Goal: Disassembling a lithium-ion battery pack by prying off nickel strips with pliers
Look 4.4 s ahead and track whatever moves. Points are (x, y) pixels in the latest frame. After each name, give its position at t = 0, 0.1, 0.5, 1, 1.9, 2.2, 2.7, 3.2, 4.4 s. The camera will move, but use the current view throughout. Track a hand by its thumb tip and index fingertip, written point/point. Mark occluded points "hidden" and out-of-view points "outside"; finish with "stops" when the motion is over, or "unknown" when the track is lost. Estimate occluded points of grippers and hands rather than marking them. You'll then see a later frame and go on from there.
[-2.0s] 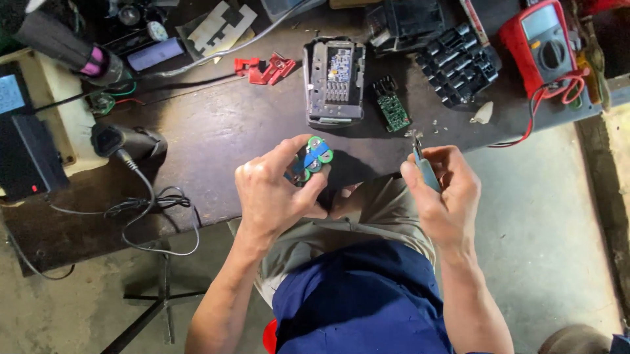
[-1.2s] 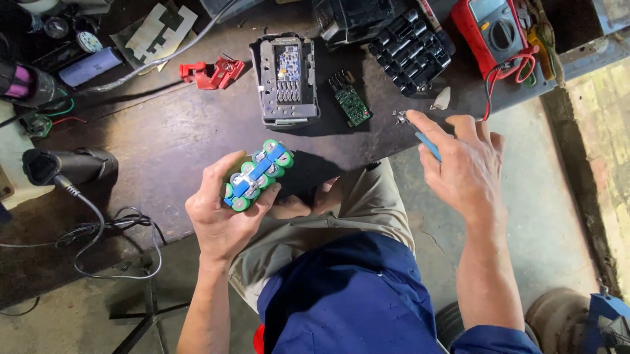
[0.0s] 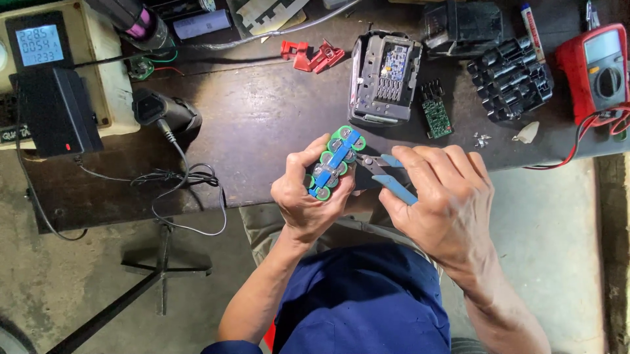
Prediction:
right hand: (391, 185)/(395, 151) (392, 181)/(395, 149) (392, 183)/(395, 148) (387, 186)/(391, 147) (392, 169)/(399, 159) (388, 188)/(399, 163) (387, 188)/(398, 156) (391, 184)/(395, 150) (382, 176)/(404, 171)

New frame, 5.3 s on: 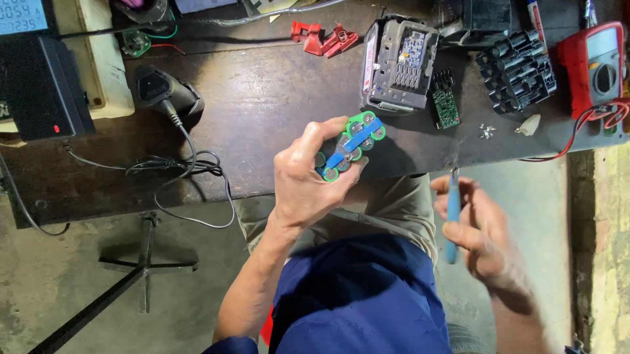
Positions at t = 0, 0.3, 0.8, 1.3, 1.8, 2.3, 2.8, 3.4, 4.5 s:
green battery cell pack with blue strip: (350, 147) (357, 145) (365, 153) (371, 155) (372, 156) (373, 154) (360, 142) (355, 139) (365, 151)
blue-handled cutting pliers: (453, 208) (403, 231) (386, 200) (390, 203) (391, 206) (390, 201) (409, 248) (460, 173) (420, 209)
left hand: (359, 161)/(347, 129) (368, 156)/(361, 122) (378, 169)/(379, 132) (386, 170)/(382, 138) (386, 167)/(382, 140) (385, 163)/(384, 137) (370, 149)/(364, 121) (367, 146)/(362, 115) (380, 163)/(371, 131)
right hand: (451, 228)/(438, 184) (412, 236)/(399, 233) (406, 197)/(392, 216) (408, 194)/(393, 216) (399, 192)/(398, 219) (386, 199)/(383, 232) (408, 259)/(406, 263) (464, 167)/(463, 189) (426, 210)/(416, 236)

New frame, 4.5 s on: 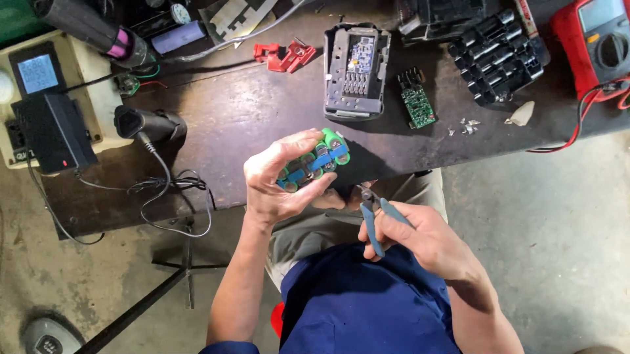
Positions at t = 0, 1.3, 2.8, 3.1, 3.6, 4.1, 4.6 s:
blue-handled cutting pliers: (380, 215) (365, 182) (367, 183) (370, 187) (365, 192) (369, 183) (371, 189)
right hand: (382, 217)/(378, 242) (354, 188)/(397, 230) (359, 185)/(404, 225) (361, 189)/(396, 218) (356, 187)/(377, 228) (358, 186)/(410, 212) (362, 195)/(410, 222)

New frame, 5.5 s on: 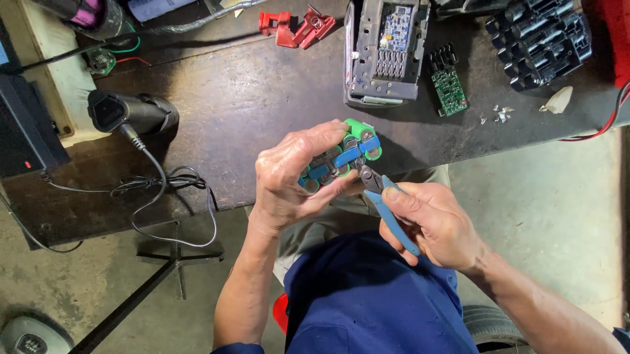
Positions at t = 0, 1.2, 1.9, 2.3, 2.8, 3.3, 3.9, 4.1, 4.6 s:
green battery cell pack with blue strip: (341, 157) (340, 153) (336, 150) stops
blue-handled cutting pliers: (388, 202) (395, 181) (389, 169) (386, 169) (386, 168) (393, 174) (466, 168) (487, 155) (509, 146)
left hand: (356, 169)/(341, 136) (353, 157)/(336, 129) (348, 151)/(327, 127) stops
right hand: (387, 190)/(399, 233) (391, 189)/(398, 137) (390, 181)/(392, 138) (396, 178)/(387, 138) (386, 175)/(398, 149) (390, 177)/(398, 181) (450, 168)/(457, 147) (476, 156)/(484, 143) (511, 153)/(503, 116)

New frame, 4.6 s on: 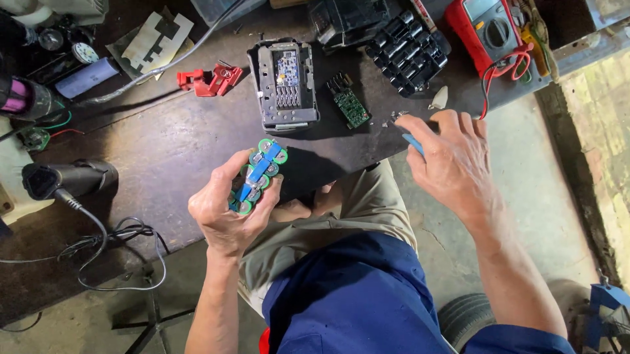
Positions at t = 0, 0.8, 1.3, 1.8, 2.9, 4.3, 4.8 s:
blue-handled cutting pliers: (413, 143) (336, 157) (324, 166) (316, 171) (317, 174) (319, 183) (316, 192)
left hand: (273, 175)/(249, 157) (303, 195)/(211, 150) (293, 206)/(234, 132) (296, 207)/(237, 135) (281, 216)/(242, 135) (282, 191)/(235, 146) (279, 189)/(232, 157)
right hand: (418, 148)/(400, 119) (321, 157)/(314, 128) (335, 155)/(301, 148) (316, 158)/(294, 156) (323, 184)/(303, 158) (332, 186)/(304, 171) (334, 197)/(303, 178)

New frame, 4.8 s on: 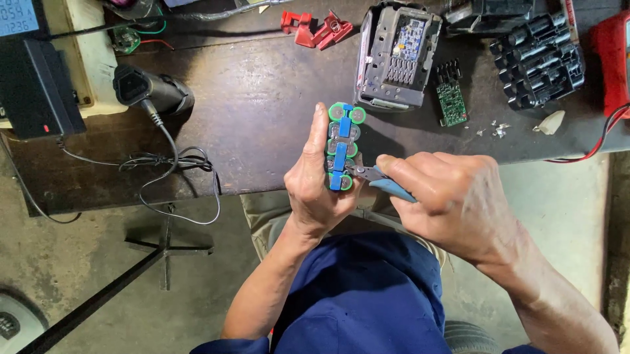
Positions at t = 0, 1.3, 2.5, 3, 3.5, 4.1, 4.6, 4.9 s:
blue-handled cutting pliers: (390, 182) (387, 167) (390, 176) (458, 181) (506, 161) (463, 181) (395, 170) (397, 171)
left hand: (354, 167)/(318, 118) (349, 166)/(320, 118) (350, 164)/(321, 120) (345, 158)/(319, 119) (346, 157)/(318, 116) (356, 159)/(321, 121) (363, 172)/(319, 121) (362, 171)/(320, 122)
right hand: (406, 192)/(382, 164) (393, 150)/(379, 150) (406, 181)/(386, 157) (428, 179)/(439, 162) (502, 167)/(504, 149) (457, 188)/(463, 153) (389, 186)/(386, 148) (393, 202)/(388, 147)

